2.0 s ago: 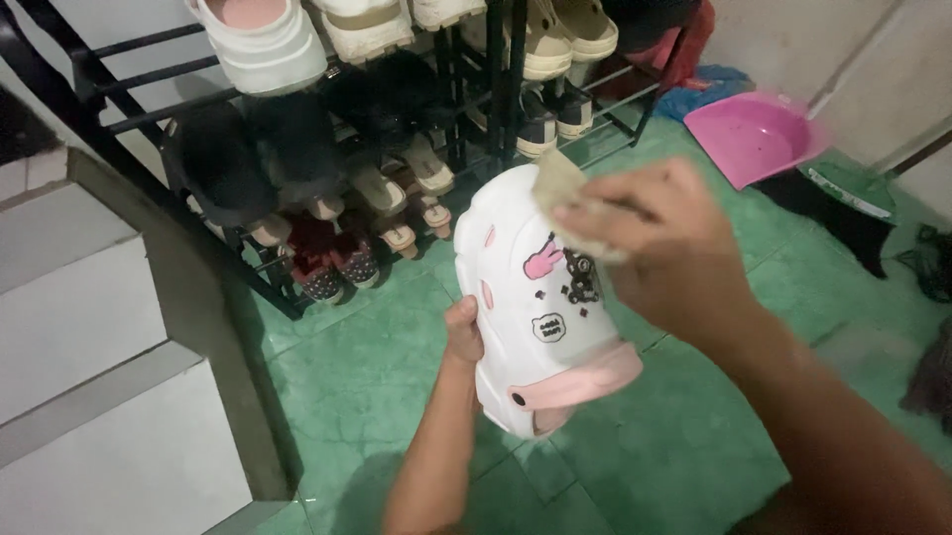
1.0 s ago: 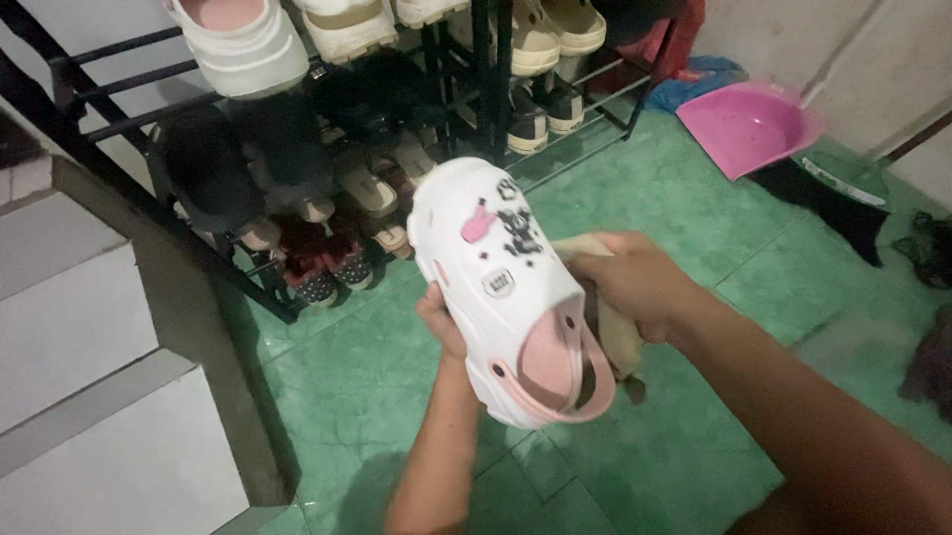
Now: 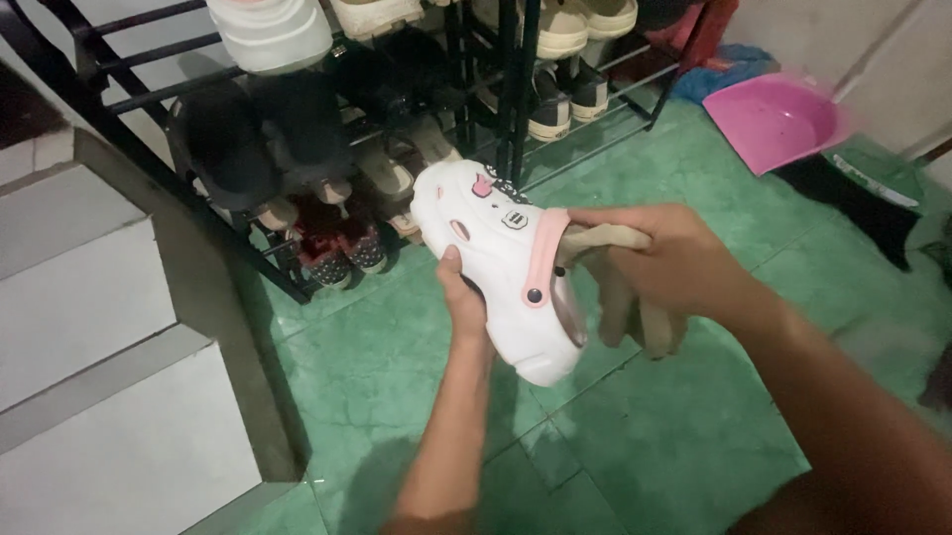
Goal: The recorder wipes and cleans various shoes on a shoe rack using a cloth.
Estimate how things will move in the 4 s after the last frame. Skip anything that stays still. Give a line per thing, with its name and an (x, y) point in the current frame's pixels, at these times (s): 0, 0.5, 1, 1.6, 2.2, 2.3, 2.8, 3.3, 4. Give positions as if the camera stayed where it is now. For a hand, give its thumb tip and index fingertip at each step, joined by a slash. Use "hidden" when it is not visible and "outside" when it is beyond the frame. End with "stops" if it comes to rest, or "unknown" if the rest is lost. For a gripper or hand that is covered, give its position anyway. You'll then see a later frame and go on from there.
white clog with pink strap: (498, 267) (472, 229) (441, 236) (414, 228) outside outside outside outside (130, 24)
white clog with pink strap: (271, 30) (271, 30) (271, 30) (271, 30) (271, 30) (271, 30) (271, 30) outside outside
beige cleaning cloth: (628, 290) (534, 251) (657, 362) (571, 387) (299, 230) (247, 212) (191, 165) (256, 175) (305, 146)
left hand: (452, 251)/(479, 229) (459, 239)/(434, 235) (403, 241)/(396, 226) (352, 246)/(377, 186) (41, 1)/(160, 14) outside/(129, 5) (89, 19)/(124, 58) (121, 63)/(109, 98) (173, 119)/(186, 133)
right hand: (612, 251)/(572, 218) (543, 295)/(530, 270) (585, 314)/(578, 312) (513, 331)/(518, 272) (233, 119)/(284, 95) (150, 76)/(225, 61) (90, 25)/(184, 1) (158, 68)/(219, 7) (240, 38)/outside

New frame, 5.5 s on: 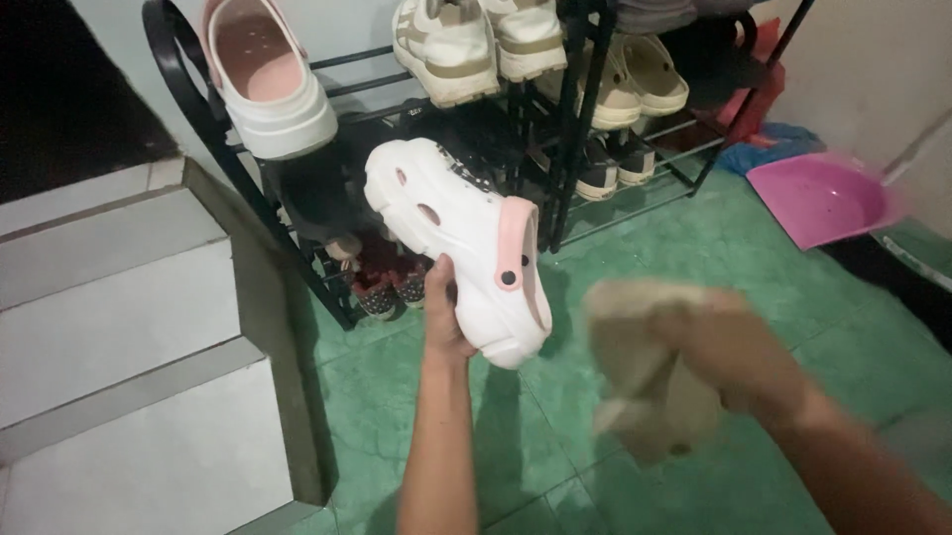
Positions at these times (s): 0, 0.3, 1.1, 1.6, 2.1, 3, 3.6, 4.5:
white clog with pink strap: (461, 250) (532, 263) (529, 258) (520, 244) (514, 248) (519, 243) (522, 228) (565, 240)
beige cleaning cloth: (647, 364) (645, 223) (626, 308) (599, 266) (630, 327) (670, 281) (582, 348) (632, 295)
left hand: (439, 259)/(473, 229) (513, 273)/(502, 238) (511, 260)/(493, 251) (539, 282)/(486, 243) (516, 277)/(464, 240) (532, 283)/(469, 234) (543, 292)/(470, 240) (588, 314)/(523, 261)
right hand: (638, 323)/(646, 300) (654, 236)/(664, 197) (624, 313)/(631, 282) (569, 310)/(583, 279) (639, 319)/(623, 289) (687, 272)/(654, 302) (608, 354)/(602, 329) (600, 353)/(579, 300)

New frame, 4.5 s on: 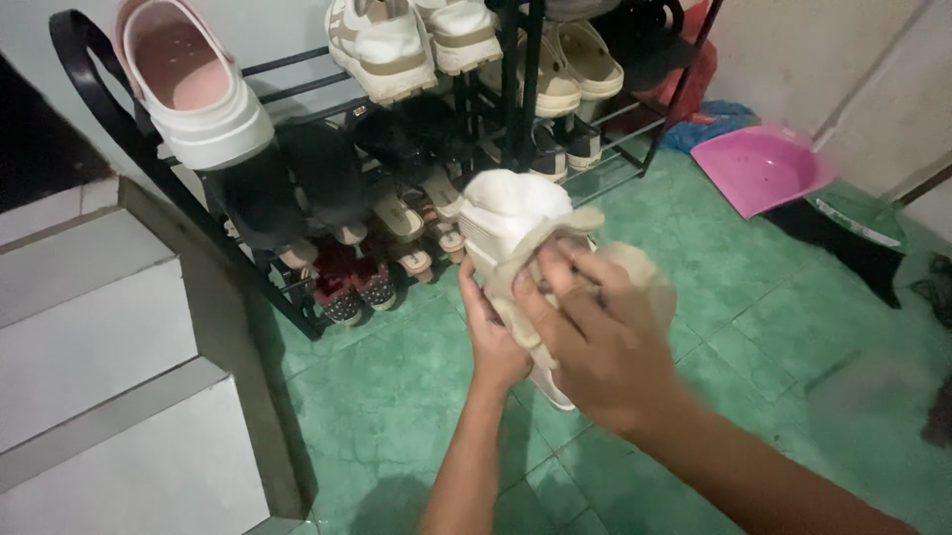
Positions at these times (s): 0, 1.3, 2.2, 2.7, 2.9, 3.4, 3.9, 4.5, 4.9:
white clog with pink strap: (513, 223) (494, 241) (554, 368) (557, 338) (559, 347) (556, 352) (549, 354) (548, 362) (525, 366)
beige cleaning cloth: (573, 267) (511, 323) (559, 254) (626, 243) (575, 235) (582, 241) (585, 243) (614, 245) (623, 265)
left hand: (543, 293)/(476, 249) (449, 262)/(497, 240) (501, 352)/(558, 358) (509, 357)/(542, 313) (513, 355)/(548, 290) (511, 354)/(555, 295) (502, 352)/(567, 303) (490, 358)/(550, 329) (482, 353)/(546, 330)
right hand: (549, 328)/(521, 277) (521, 389)/(505, 338) (589, 307)/(543, 269) (614, 247)/(600, 266) (611, 265)/(590, 251) (592, 289)/(576, 267) (608, 265)/(587, 257) (626, 250)/(602, 250) (614, 265)/(591, 246)

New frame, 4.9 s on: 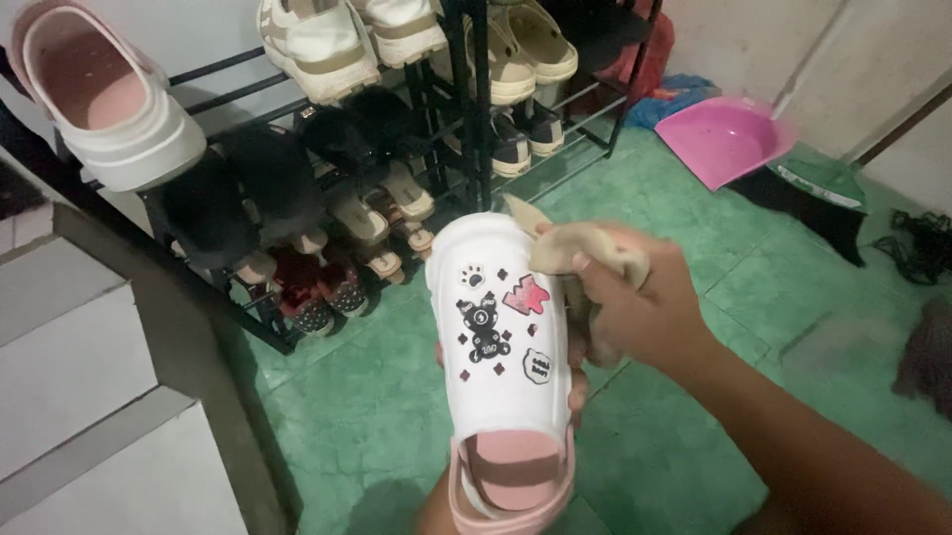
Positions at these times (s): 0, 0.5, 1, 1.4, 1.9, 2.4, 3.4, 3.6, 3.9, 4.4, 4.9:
white clog with pink strap: (503, 364) (495, 362) (489, 360) (483, 361) (482, 363) (466, 359) (478, 351) (456, 352) (428, 342) (446, 350) (485, 361)
beige cleaning cloth: (583, 260) (546, 254) (517, 253) (574, 263) (548, 258) (589, 275) (544, 203) (529, 265) (568, 302) (521, 276) (598, 262)
left hand: (457, 355)/(521, 325) (445, 355)/(514, 331) (440, 353)/(512, 334) (425, 333)/(536, 312) (415, 344)/(544, 329) (414, 324)/(542, 298) (443, 329)/(541, 319) (430, 320)/(525, 307) (398, 320)/(494, 295) (416, 400)/(465, 365) (405, 463)/(461, 427)
right hand: (574, 260)/(549, 242) (543, 273)/(518, 248) (540, 296)/(523, 261) (574, 248)/(555, 235) (555, 279)/(524, 254) (594, 267)/(572, 262) (558, 292)/(540, 253) (527, 360)/(498, 302) (591, 297)/(568, 307) (513, 360)/(520, 274) (613, 244)/(599, 234)

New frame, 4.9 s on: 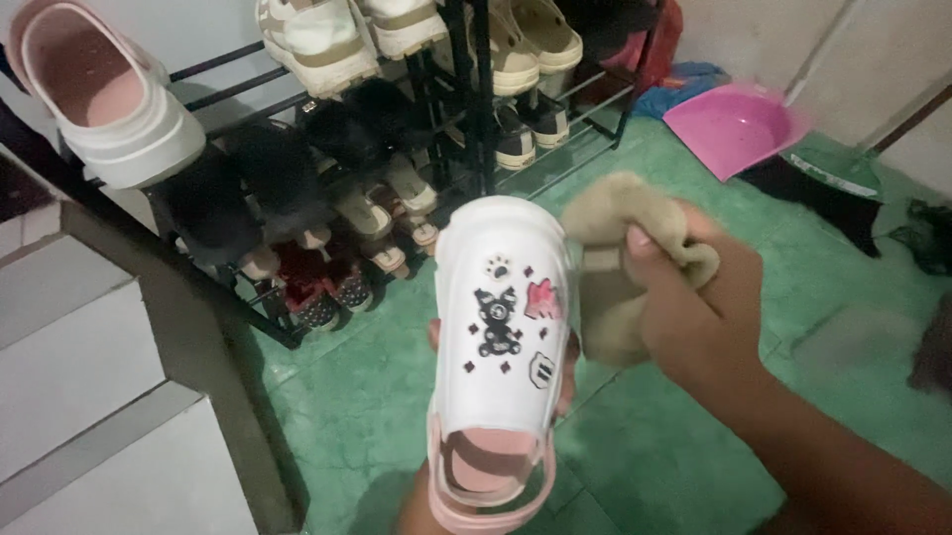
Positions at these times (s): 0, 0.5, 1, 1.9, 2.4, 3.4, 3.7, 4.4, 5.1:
white clog with pink strap: (498, 354) (517, 359) (499, 346) (545, 354) (558, 376) (534, 399) (497, 293) (393, 256) (393, 259)
beige cleaning cloth: (617, 253) (548, 234) (618, 253) (632, 270) (564, 221) (522, 265) (559, 271) (476, 323) (485, 288)
left hand: (418, 455)/(474, 420) (430, 382)/(517, 368) (439, 296)/(552, 291) (489, 341)/(546, 327) (530, 332)/(531, 271) (527, 307)/(496, 260) (479, 285)/(444, 243) (352, 277)/(347, 273) (381, 282)/(363, 285)
right hand: (634, 234)/(619, 224) (569, 306)/(545, 239) (645, 230)/(621, 241) (630, 239)/(614, 246) (596, 309)/(544, 248) (534, 363)/(486, 286) (551, 324)/(523, 282) (528, 409)/(480, 341) (510, 386)/(457, 322)

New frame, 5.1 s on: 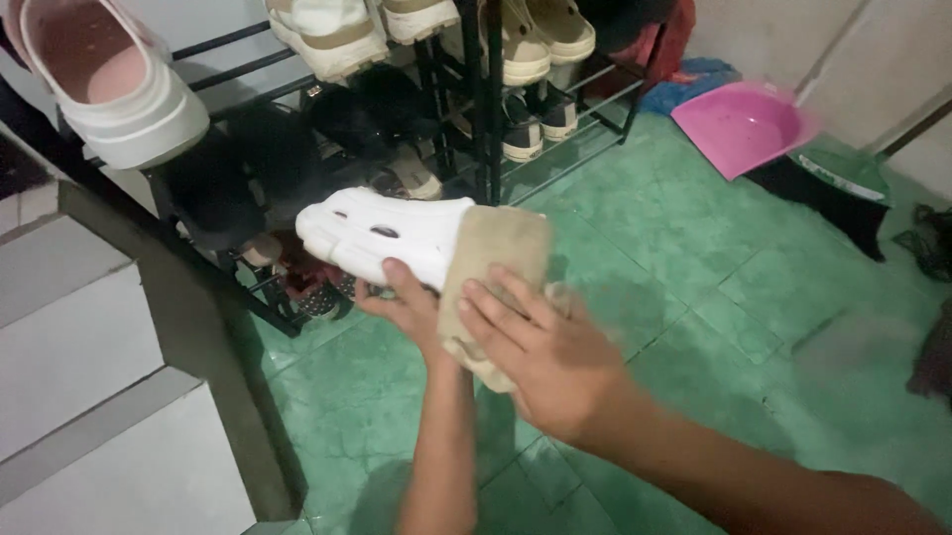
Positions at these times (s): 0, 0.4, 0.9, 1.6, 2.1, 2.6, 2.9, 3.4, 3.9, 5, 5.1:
white clog with pink strap: (402, 245) (421, 257) (437, 278) (424, 272) (388, 266) (390, 279) (399, 286) (458, 299) (492, 283) (425, 269) (430, 273)
beige cleaning cloth: (494, 275) (496, 284) (553, 317) (490, 289) (483, 290) (521, 305) (524, 317) (611, 351) (644, 355) (522, 331) (589, 356)
left hand: (389, 268)/(370, 271) (376, 274)/(457, 220) (363, 288)/(409, 235) (364, 291)/(418, 234) (342, 290)/(396, 241) (362, 301)/(345, 296) (411, 328)/(361, 302) (429, 336)/(443, 279) (441, 298)/(469, 263) (364, 299)/(393, 245) (351, 303)/(389, 244)
right hand: (516, 374)/(465, 307) (520, 378)/(482, 322) (563, 315)/(554, 310) (524, 363)/(486, 314) (500, 374)/(456, 318) (540, 356)/(512, 299) (539, 358)/(515, 316) (575, 292)/(571, 299) (588, 296)/(593, 297) (545, 365)/(527, 351) (581, 293)/(573, 321)

